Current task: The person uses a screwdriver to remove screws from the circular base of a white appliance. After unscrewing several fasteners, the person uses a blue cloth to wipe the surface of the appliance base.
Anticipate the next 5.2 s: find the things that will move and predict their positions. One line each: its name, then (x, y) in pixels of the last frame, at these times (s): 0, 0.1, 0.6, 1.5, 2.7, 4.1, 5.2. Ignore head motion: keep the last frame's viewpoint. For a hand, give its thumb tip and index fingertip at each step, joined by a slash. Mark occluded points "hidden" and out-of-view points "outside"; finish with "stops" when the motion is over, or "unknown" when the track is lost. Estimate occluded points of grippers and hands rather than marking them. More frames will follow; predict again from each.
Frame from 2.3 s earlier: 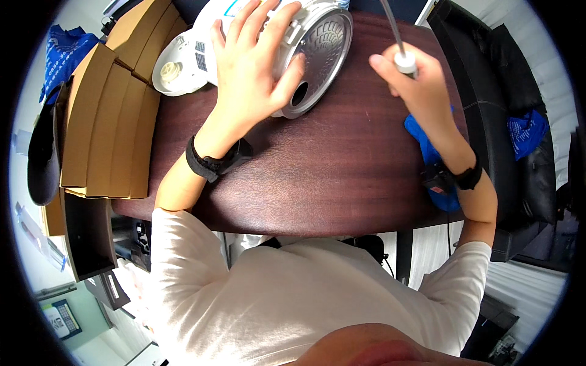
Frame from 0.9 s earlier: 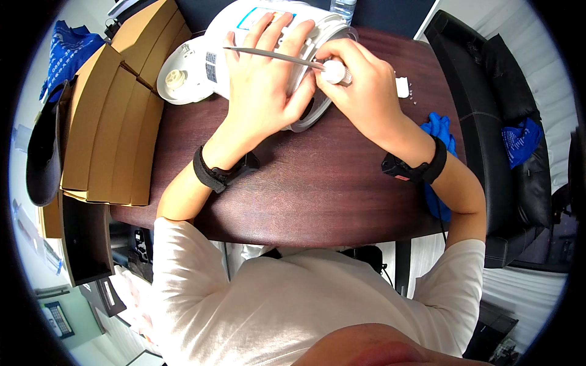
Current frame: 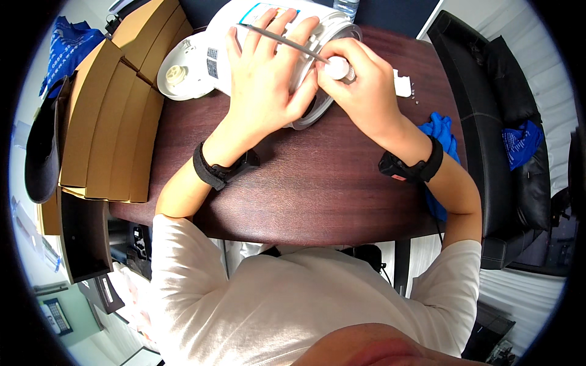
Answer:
screwdriver with gray and white handle: (328, 62) (328, 62) (347, 64) (421, 88) (439, 82) (399, 142) (399, 142)
round metal base plate with hole: (320, 90) (320, 90) (331, 76) (336, 76) (332, 78) (331, 86) (338, 152)
blue cloth: (441, 151) (441, 151) (441, 151) (441, 151) (441, 151) (441, 151) (462, 180)
white cylindrical appliance: (270, 53) (270, 53) (274, 53) (285, 49) (281, 52) (286, 54) (280, 115)
left hand: (312, 70)/(320, 20) (313, 71)/(321, 19) (318, 72)/(325, 19) (308, 70)/(315, 20) (307, 67)/(309, 19) (316, 69)/(311, 18) (318, 99)/(324, 74)
right hand: (319, 68)/(327, 54) (319, 69)/(326, 54) (337, 71)/(344, 61) (421, 92)/(424, 88) (434, 85)/(438, 93) (330, 295)/(360, 285) (478, 186)/(482, 168)

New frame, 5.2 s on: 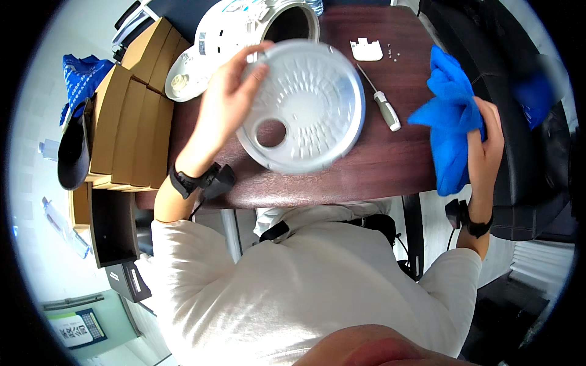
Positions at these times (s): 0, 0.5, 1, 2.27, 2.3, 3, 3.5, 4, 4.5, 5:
round metal base plate with hole: (300, 105) (332, 144) (331, 144) (331, 142) (332, 141) (332, 140) (332, 142) (333, 146) (331, 149) (327, 149)
blue cloth: (451, 119) (336, 152) (349, 147) (352, 143) (353, 141) (352, 147) (349, 155) (386, 167) (366, 144) (352, 153)
left hand: (268, 65)/(272, 46) (311, 112)/(319, 109) (311, 106)/(323, 108) stops
right hand: (469, 120)/(467, 100) (350, 157)/(334, 139) (339, 134)/(327, 119) (331, 181)/(319, 177) (333, 183)/(322, 179) (330, 184)/(311, 167) (319, 195)/(304, 171) (378, 192)/(363, 175) (353, 139)/(346, 122) (350, 149)/(327, 136)

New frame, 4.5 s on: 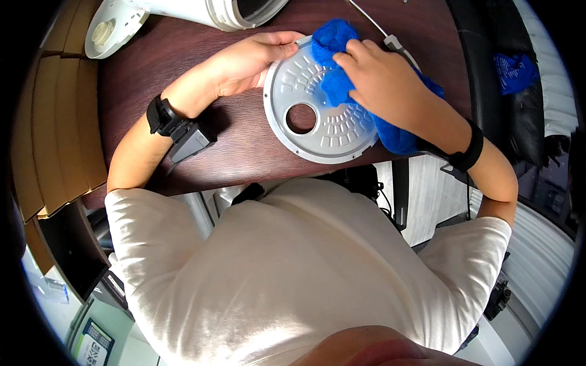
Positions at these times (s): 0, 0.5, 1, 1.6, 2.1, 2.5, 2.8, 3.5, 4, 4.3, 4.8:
round metal base plate with hole: (324, 99) (320, 99) (319, 98) (322, 98) (325, 95) (323, 92) (323, 94) (322, 97) (323, 98) (328, 85) (332, 90)
blue cloth: (362, 91) (345, 102) (354, 105) (376, 108) (490, 137) (424, 103) (423, 107) (406, 110) (403, 107) (421, 104) (406, 105)
right hand: (351, 87)/(345, 65) (350, 100)/(323, 82) (347, 113)/(332, 76) (375, 121)/(366, 86) (511, 135)/(525, 109) (383, 103)/(405, 68) (367, 94)/(386, 75) (355, 151)/(341, 121) (355, 153)/(338, 129) (380, 124)/(370, 94) (354, 144)/(337, 127)

